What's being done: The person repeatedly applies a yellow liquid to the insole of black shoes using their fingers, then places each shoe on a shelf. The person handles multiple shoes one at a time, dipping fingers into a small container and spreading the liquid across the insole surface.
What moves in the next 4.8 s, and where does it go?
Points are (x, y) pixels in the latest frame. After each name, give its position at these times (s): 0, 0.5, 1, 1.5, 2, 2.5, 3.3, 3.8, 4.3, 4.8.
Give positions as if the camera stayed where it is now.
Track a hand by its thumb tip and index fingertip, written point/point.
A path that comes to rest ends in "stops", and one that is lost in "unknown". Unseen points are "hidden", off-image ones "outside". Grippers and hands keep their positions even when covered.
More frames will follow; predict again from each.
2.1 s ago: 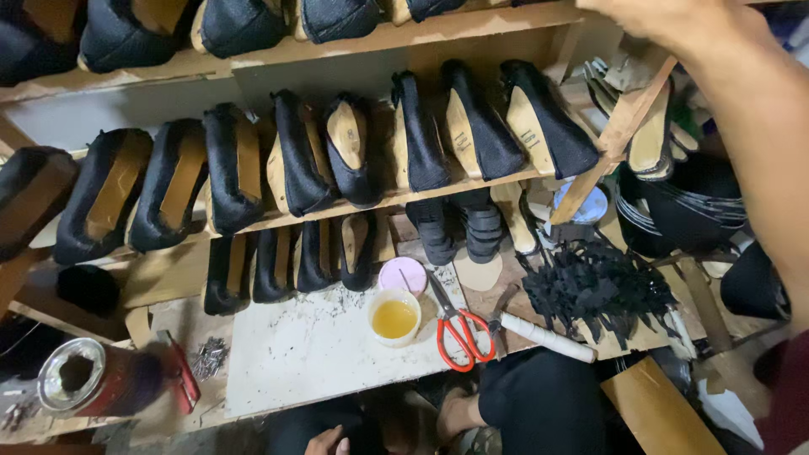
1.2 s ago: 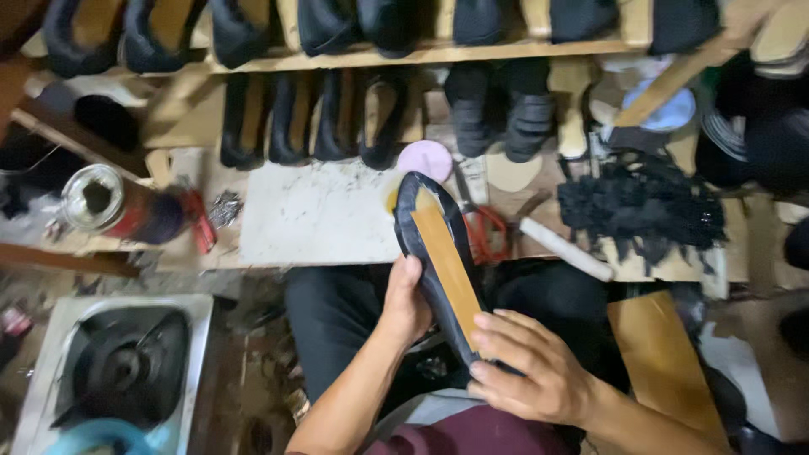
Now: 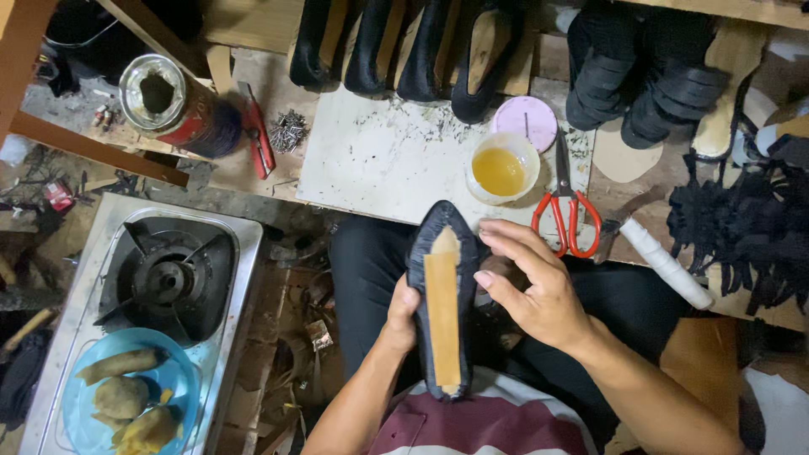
black shoe on a wooden last: (442, 301) (416, 287) (427, 293) (448, 295) (457, 303) (460, 305) (428, 286) (452, 297) stops
left hand: (410, 294)/(451, 261) (370, 260)/(426, 247) (385, 267)/(415, 238) (412, 285)/(439, 234) (431, 283)/(452, 238) (439, 276)/(459, 237) (393, 264)/(417, 245) (425, 279)/(437, 232) (430, 271)/(446, 232) (435, 263)/(446, 233)
right hand: (483, 276)/(485, 235) (476, 291)/(476, 254) (473, 223)/(492, 175) (503, 242)/(492, 229) (478, 272)/(462, 249) (476, 269)/(468, 246) (476, 215)/(495, 178) (477, 285)/(462, 260) (470, 299)/(452, 279) (465, 306)/(454, 281)

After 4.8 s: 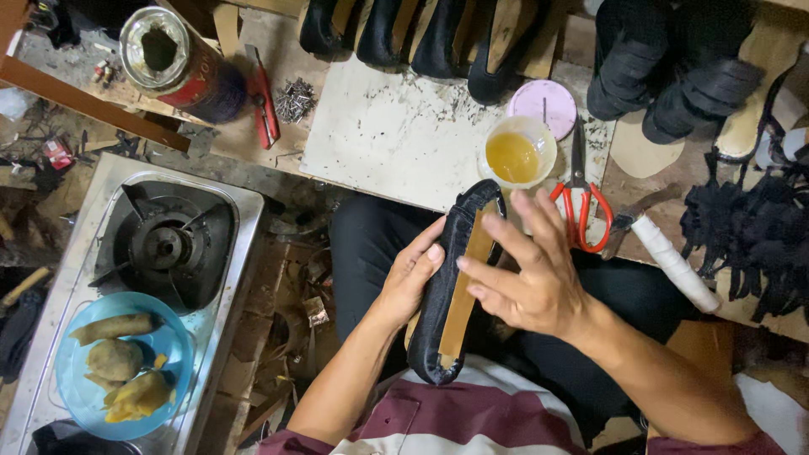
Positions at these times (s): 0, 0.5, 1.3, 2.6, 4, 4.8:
black shoe on a wooden last: (455, 283) (454, 288) (432, 253) (472, 253) (447, 246) (418, 275)
left hand: (438, 248)/(451, 219) (442, 266)/(448, 226) (397, 250)/(420, 218) (439, 232)/(459, 214) (408, 267)/(413, 207) (376, 266)/(421, 232)
right hand: (466, 294)/(457, 268) (479, 247)/(473, 233) (505, 222)/(505, 229) (454, 367)/(439, 333) (478, 338)/(490, 266) (495, 189)/(513, 152)

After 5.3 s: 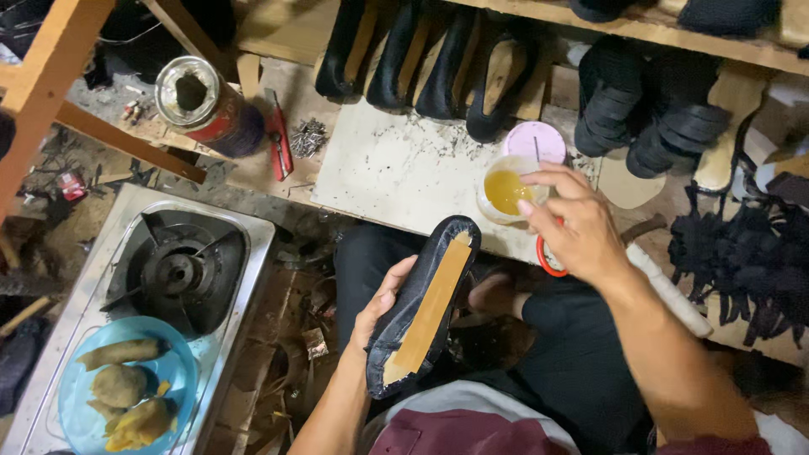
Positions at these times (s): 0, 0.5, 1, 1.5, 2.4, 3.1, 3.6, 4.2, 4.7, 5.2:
black shoe on a wooden last: (423, 306) (435, 314) (440, 316) (444, 314) (430, 307) (436, 304) (440, 307) stops
left hand: (386, 296)/(420, 258) (404, 300)/(443, 263) (407, 302)/(441, 268) (410, 304)/(444, 267) (400, 294)/(427, 253) (405, 291)/(434, 253) (413, 293)/(438, 258) stops
right hand: (522, 212)/(533, 227) (498, 264)/(489, 231) (492, 271)/(482, 246) (497, 259)/(493, 237) (490, 223)/(508, 190) (501, 221)/(515, 203) (514, 219)/(529, 212) (522, 240)/(520, 234) (508, 270)/(507, 249) (506, 282)/(503, 258)

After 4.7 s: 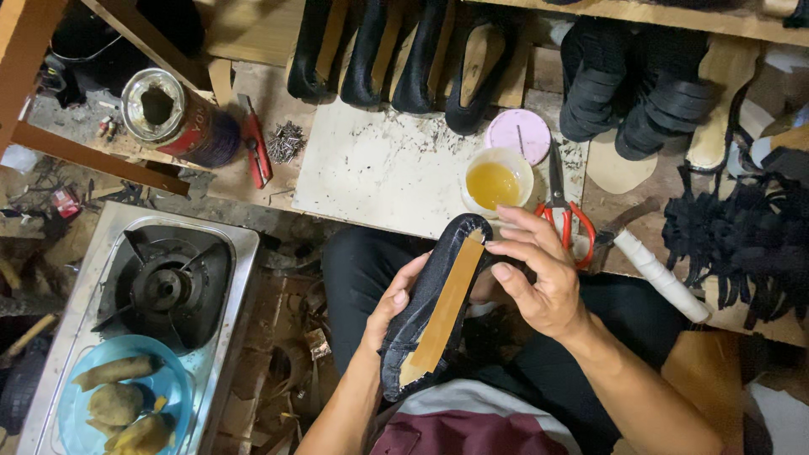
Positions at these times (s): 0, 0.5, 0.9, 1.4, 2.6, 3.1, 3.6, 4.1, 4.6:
left hand: (404, 294)/(433, 255) (402, 292)/(432, 256) (404, 293)/(435, 257) (409, 293)/(440, 259) (411, 288)/(438, 255) (406, 283)/(432, 251) (390, 287)/(415, 253) (384, 293)/(410, 255) (395, 291)/(423, 253)
right hand: (495, 267)/(493, 244) (493, 279)/(490, 255) (476, 297)/(472, 262) (481, 280)/(477, 244) (451, 358)/(443, 324) (438, 375)/(430, 347) (500, 237)/(508, 219) (487, 224)/(509, 192) (493, 279)/(486, 250)

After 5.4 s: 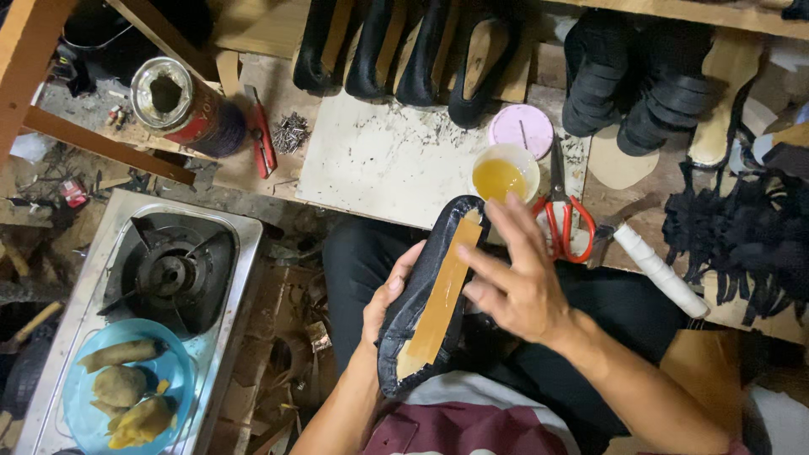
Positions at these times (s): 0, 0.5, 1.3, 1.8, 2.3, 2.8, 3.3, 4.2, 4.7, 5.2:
black shoe on a wooden last: (432, 296) (428, 285) (419, 299) (421, 302) (426, 305) (439, 311) (434, 306) (426, 307) (430, 307) (435, 306)
left hand: (398, 279)/(428, 245) (392, 269)/(423, 236) (385, 284)/(414, 252) (390, 283)/(418, 253) (398, 285)/(425, 256) (410, 289)/(434, 263) (403, 289)/(430, 258) (391, 292)/(426, 258) (396, 291)/(431, 257) (400, 291)/(436, 258)
right hand: (465, 291)/(458, 259) (447, 357)/(440, 331) (498, 235)/(506, 211) (501, 210)/(515, 201) (506, 213)/(519, 209) (504, 222)/(515, 208) (499, 209)/(512, 185) (497, 200)/(523, 202) (504, 236)/(510, 237) (518, 233)/(516, 224)

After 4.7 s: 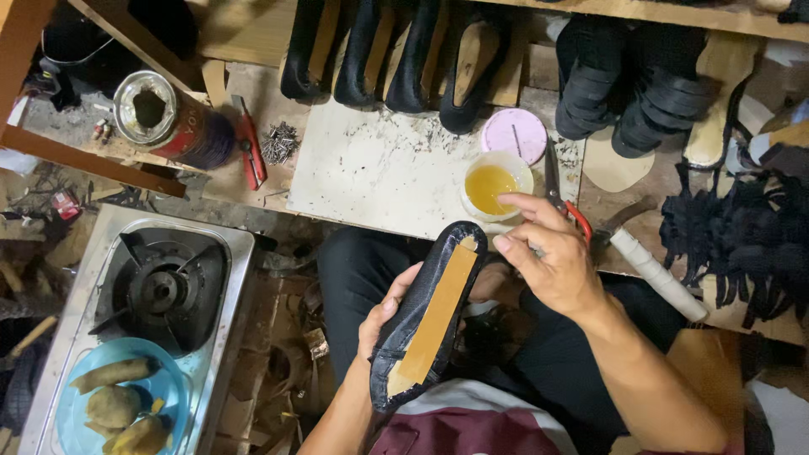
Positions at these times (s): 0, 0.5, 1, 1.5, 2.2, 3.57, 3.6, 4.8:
left hand: (392, 301)/(427, 265) (396, 302)/(432, 266) (399, 300)/(435, 266) (402, 299)/(434, 269) (408, 300)/(436, 272) (399, 306)/(437, 269) (399, 306)/(438, 270) (383, 309)/(421, 269)
right hand: (500, 243)/(506, 243) (514, 241)/(511, 232) (504, 256)/(499, 241) (498, 262)/(493, 243) (496, 267)/(490, 251) (475, 273)/(472, 242) (475, 273)/(472, 243) (494, 264)/(490, 251)

